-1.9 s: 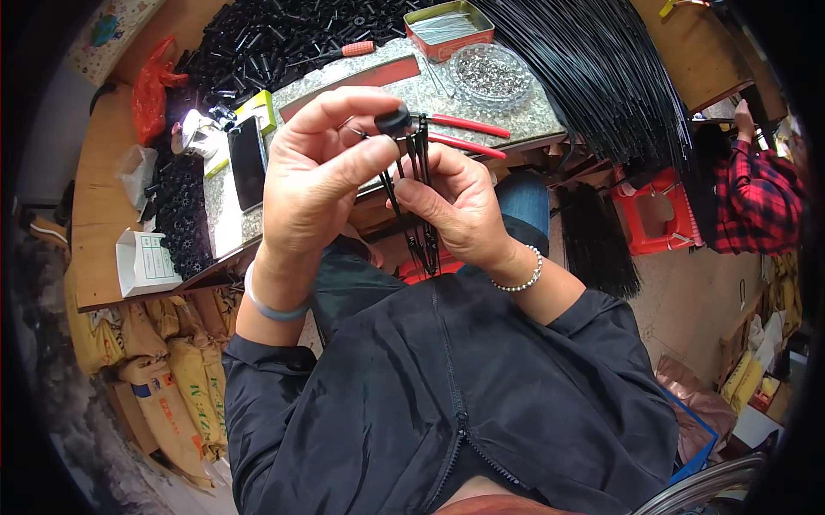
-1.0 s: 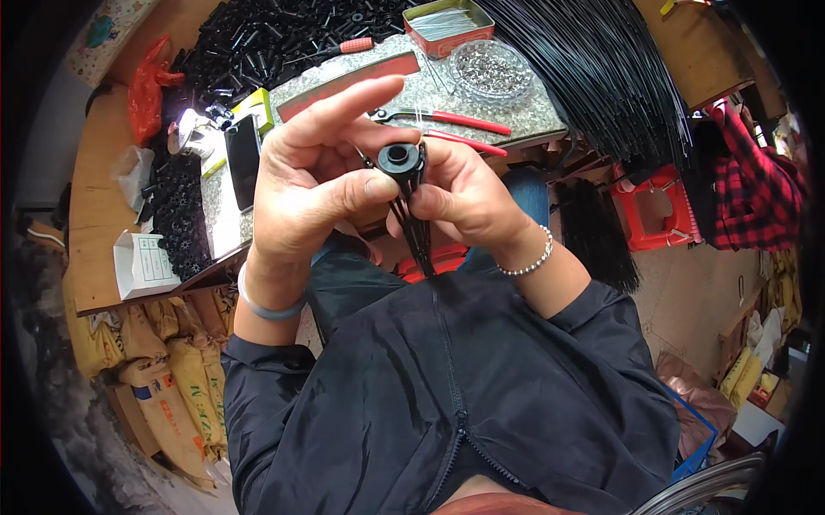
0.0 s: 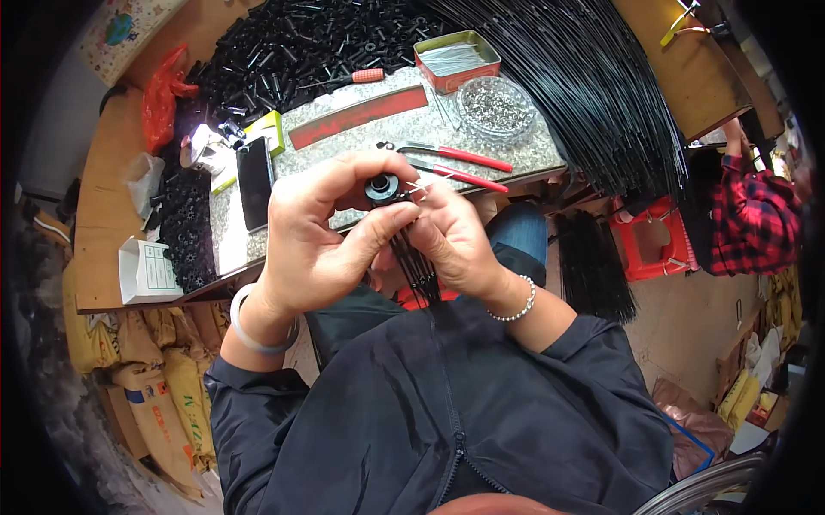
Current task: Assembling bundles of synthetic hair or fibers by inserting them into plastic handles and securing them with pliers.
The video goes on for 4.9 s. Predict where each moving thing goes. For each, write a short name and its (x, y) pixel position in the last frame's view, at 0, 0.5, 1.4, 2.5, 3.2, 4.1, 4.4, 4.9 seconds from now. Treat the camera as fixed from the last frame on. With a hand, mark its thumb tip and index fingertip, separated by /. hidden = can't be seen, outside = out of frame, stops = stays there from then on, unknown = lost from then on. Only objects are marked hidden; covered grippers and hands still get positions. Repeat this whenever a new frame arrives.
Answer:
black rib bundle with plastic hub: (402, 234) (386, 202) (331, 230) (329, 201) (338, 223) (358, 224) (358, 221) (357, 232)
red-handled pliers: (447, 162) (447, 162) (447, 162) (434, 190) (434, 262) (437, 236) (440, 228) (477, 108)
left hand: (400, 209)/(402, 165) (381, 170)/(353, 82) (333, 175)/(353, 155) (341, 151)/(361, 140) (363, 180)/(387, 165) (386, 187)/(404, 182) (380, 179)/(400, 169) (383, 192)/(399, 184)
right hand: (419, 210)/(398, 216) (380, 216)/(387, 212) (408, 216)/(422, 202) (491, 216)/(489, 187) (485, 323)/(459, 302) (473, 267)/(448, 250) (456, 260)/(469, 277) (509, 118)/(514, 116)

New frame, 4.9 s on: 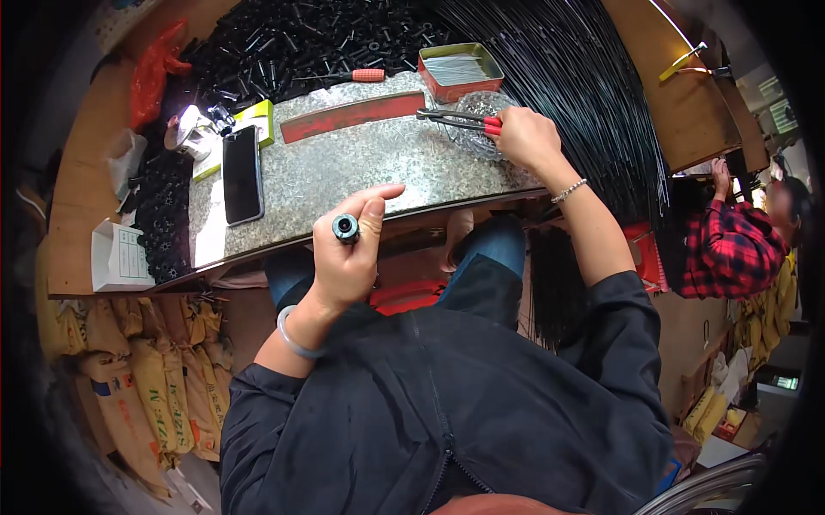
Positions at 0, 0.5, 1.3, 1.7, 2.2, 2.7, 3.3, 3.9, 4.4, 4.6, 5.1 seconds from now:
black rib bundle with plastic hub: (349, 239) (357, 240) (370, 250) (365, 247) (359, 243) (359, 247) (357, 243) (339, 225) (341, 219) (345, 218) (335, 204)
red-handled pliers: (472, 122) (490, 111) (465, 299) (459, 297) (407, 337) (405, 336) (404, 328) (410, 137) (439, 228) (446, 226) (430, 223)
left hand: (381, 201)/(396, 194) (391, 201)/(403, 196) (421, 220)/(432, 229) (413, 213)/(427, 215) (403, 204)/(421, 194) (400, 205)/(421, 196) (394, 202)/(418, 194) (374, 186)/(400, 184) (375, 177)/(397, 169) (380, 178)/(399, 176) (368, 155)/(395, 150)
right hand: (503, 136)/(508, 134) (497, 133)/(501, 133) (428, 228)/(439, 217) (424, 213)/(433, 206) (383, 254)/(391, 238) (376, 256)/(386, 240) (372, 254)/(382, 236) (418, 222)/(395, 181) (474, 270)/(442, 228) (482, 267)/(475, 247) (458, 264)/(436, 248)

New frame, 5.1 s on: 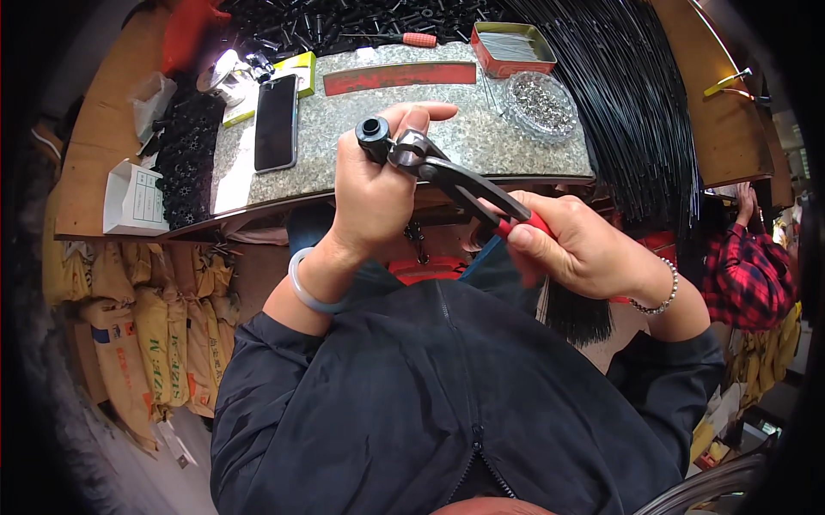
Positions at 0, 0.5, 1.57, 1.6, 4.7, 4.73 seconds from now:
black rib bundle with plastic hub: (383, 154) (383, 156) (188, 277) (196, 294) hidden hidden
red-handled pliers: (474, 191) (490, 190) (513, 146) stops
left hand: (428, 106)/(451, 109) (429, 105)/(446, 98) (191, 255)/(147, 234) (212, 290)/(175, 272) outside/(435, 168) outside/(501, 252)
right hand: (509, 232)/(483, 215) (528, 224)/(543, 225) (507, 245)/(507, 241) (506, 245)/(506, 242) (499, 224)/(503, 221) (519, 209)/(523, 205)

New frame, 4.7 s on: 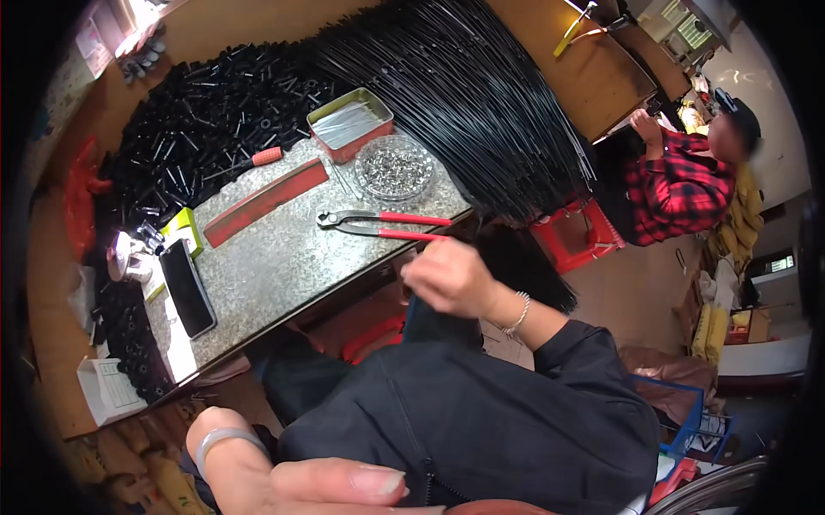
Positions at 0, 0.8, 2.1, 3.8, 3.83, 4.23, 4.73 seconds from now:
flat bundle of loose black ribs: hidden hidden (535, 127) (332, 284) (334, 286) (282, 245) (274, 263)
left hand: outside/(321, 455) (305, 360)/(310, 323) (354, 318)/(335, 267) (216, 184)/(227, 143) (215, 184)/(228, 142) (304, 249)/(315, 235) (248, 235)/(239, 178)
right hand: (412, 280)/(414, 276) (431, 104)/(432, 105) (493, 65)/(468, 70) (386, 311)/(375, 327) (386, 310)/(375, 327) (442, 315)/(431, 345) (356, 307)/(352, 301)

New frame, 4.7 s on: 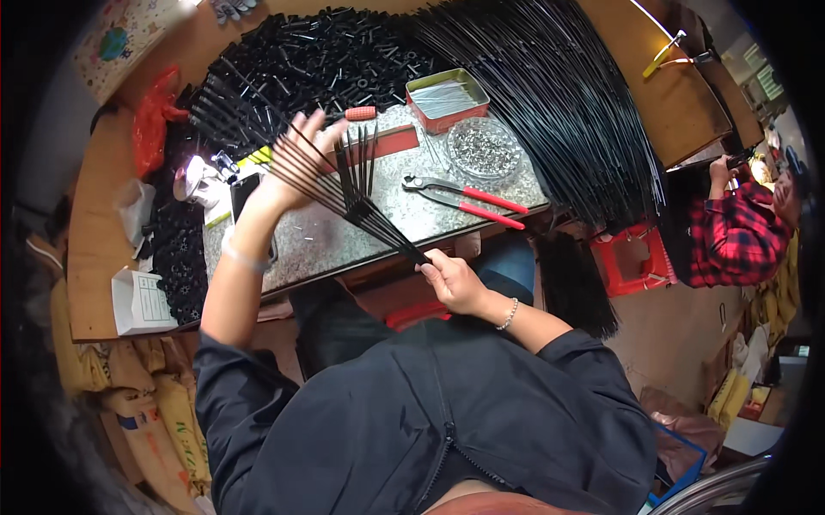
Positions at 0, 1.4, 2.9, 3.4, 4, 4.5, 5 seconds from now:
flat bundle of loose black ribs: (355, 210) (382, 230) hidden hidden hidden hidden (390, 252)
left hand: (333, 180)/(337, 125) (406, 273)/(438, 249) unknown
right hand: (422, 270)/(420, 263) (444, 111)/(445, 104) (380, 130)/(383, 124) (380, 130)/(382, 126) unknown

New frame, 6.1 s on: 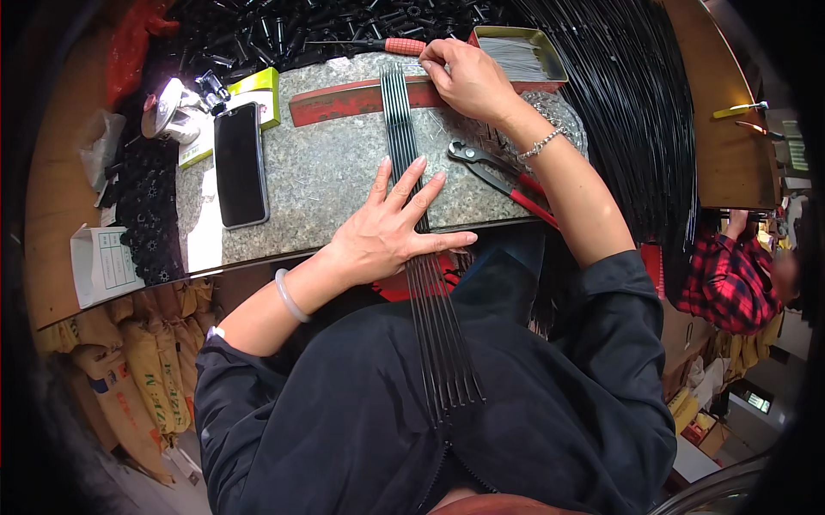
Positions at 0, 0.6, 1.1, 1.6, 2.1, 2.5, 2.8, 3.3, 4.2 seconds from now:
thin silver wire: (414, 66) (413, 67) (413, 55) (396, 92) (401, 85) (437, 47) (420, 62) (410, 73) (410, 72)
right hand: (426, 62)/(428, 58) (424, 65)/(426, 61) (424, 54)/(425, 58) (404, 97)/(396, 100) (411, 91)/(404, 94) (448, 55)/(450, 57) (433, 62)/(437, 58) (422, 68)/(428, 66) (427, 68)/(432, 67)

